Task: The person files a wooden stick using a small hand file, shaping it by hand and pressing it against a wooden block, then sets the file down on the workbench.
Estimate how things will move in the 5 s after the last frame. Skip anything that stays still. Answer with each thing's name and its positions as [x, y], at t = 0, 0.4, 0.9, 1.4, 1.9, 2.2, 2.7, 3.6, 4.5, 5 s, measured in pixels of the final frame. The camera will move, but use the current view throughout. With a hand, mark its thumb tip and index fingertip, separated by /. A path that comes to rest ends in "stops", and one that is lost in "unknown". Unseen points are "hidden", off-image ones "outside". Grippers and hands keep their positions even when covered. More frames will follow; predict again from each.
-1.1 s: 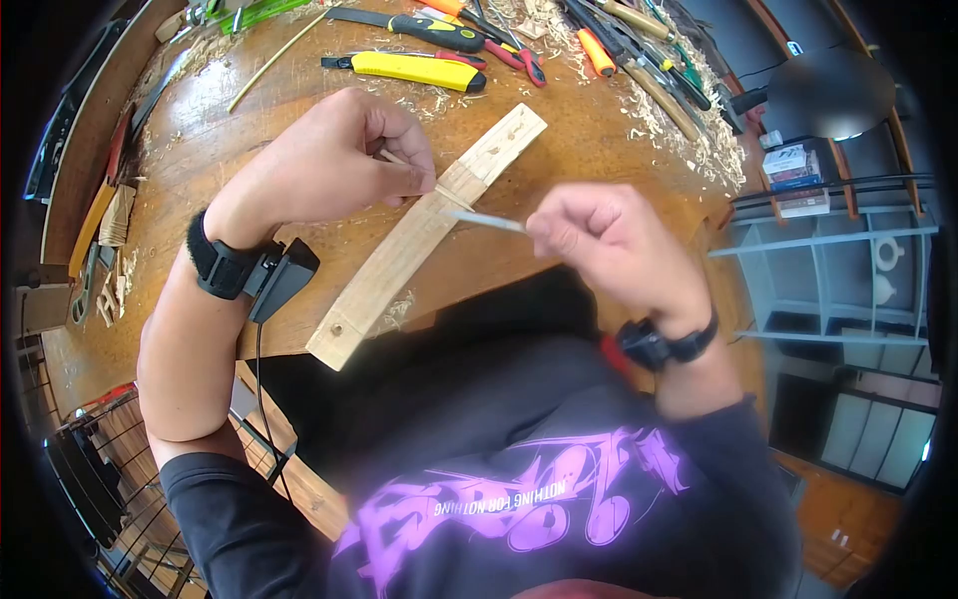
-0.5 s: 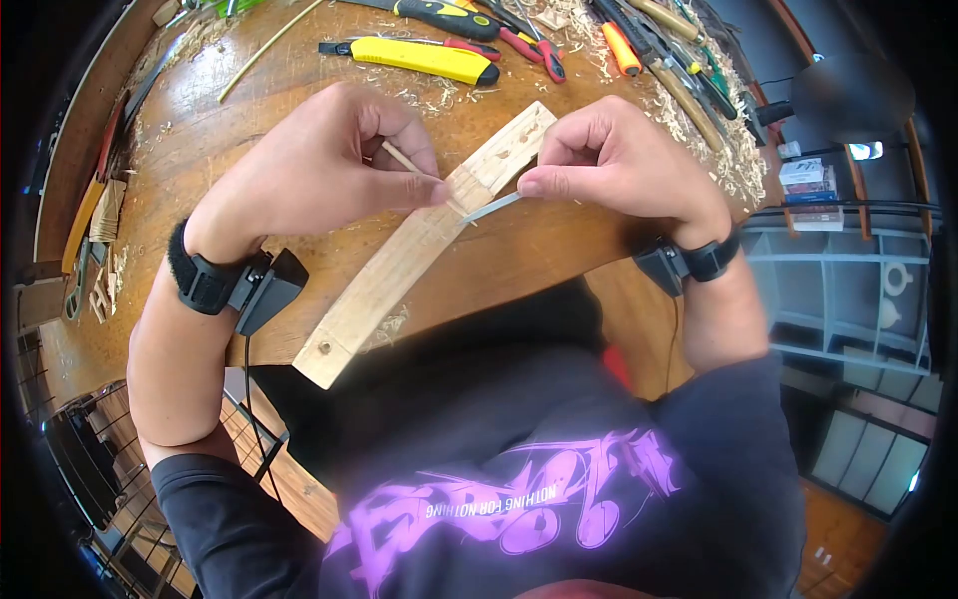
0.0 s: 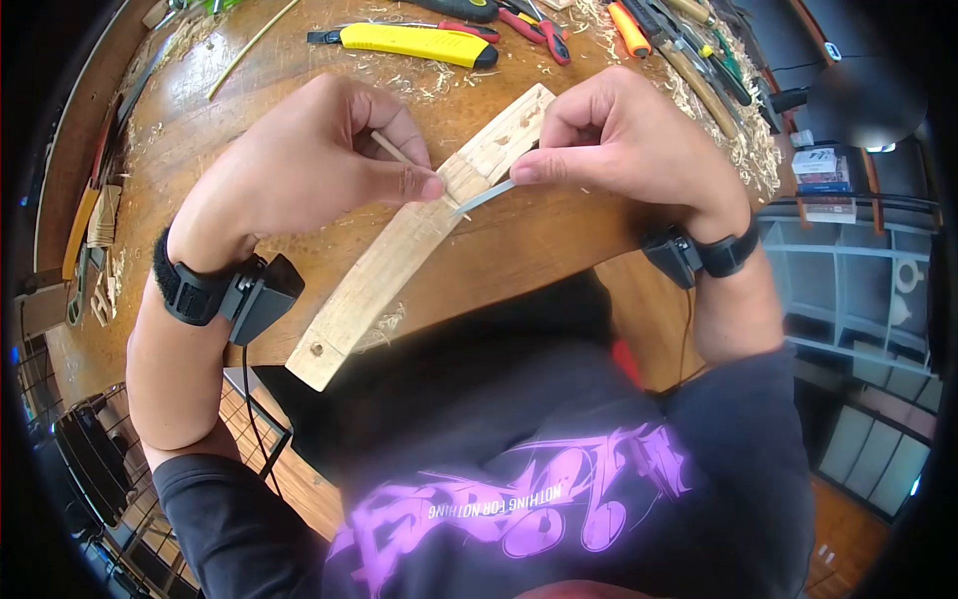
thin wooden stick: [422, 175] [423, 174] [424, 174] [423, 175] [420, 176] [414, 180] [411, 195] [420, 188] [416, 194] [416, 195]
small metal hand file: [503, 186] [480, 196] [479, 189] [468, 188] [456, 190] [466, 178] [467, 191] [463, 172] [439, 193] [463, 208]
right hand: [519, 177]/[552, 171] [506, 179]/[544, 173] [511, 164]/[551, 156] [495, 168]/[534, 149] [474, 171]/[529, 149] [485, 166]/[539, 147] [482, 174]/[537, 153] [474, 153]/[525, 139] [466, 161]/[523, 142] [484, 189]/[542, 157]

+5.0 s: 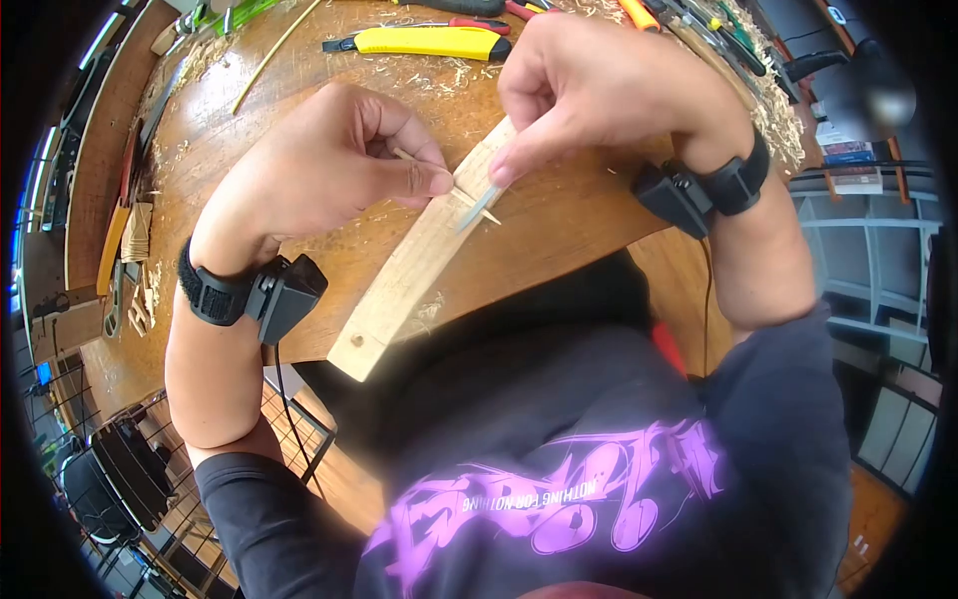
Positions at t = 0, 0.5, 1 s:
thin wooden stick: [446, 186] [446, 181] outside
small metal hand file: [493, 193] [509, 182] outside
left hand: [438, 185]/[430, 180] [439, 184]/[429, 179] outside
right hand: [510, 173]/[565, 139] [525, 153]/[570, 137] outside

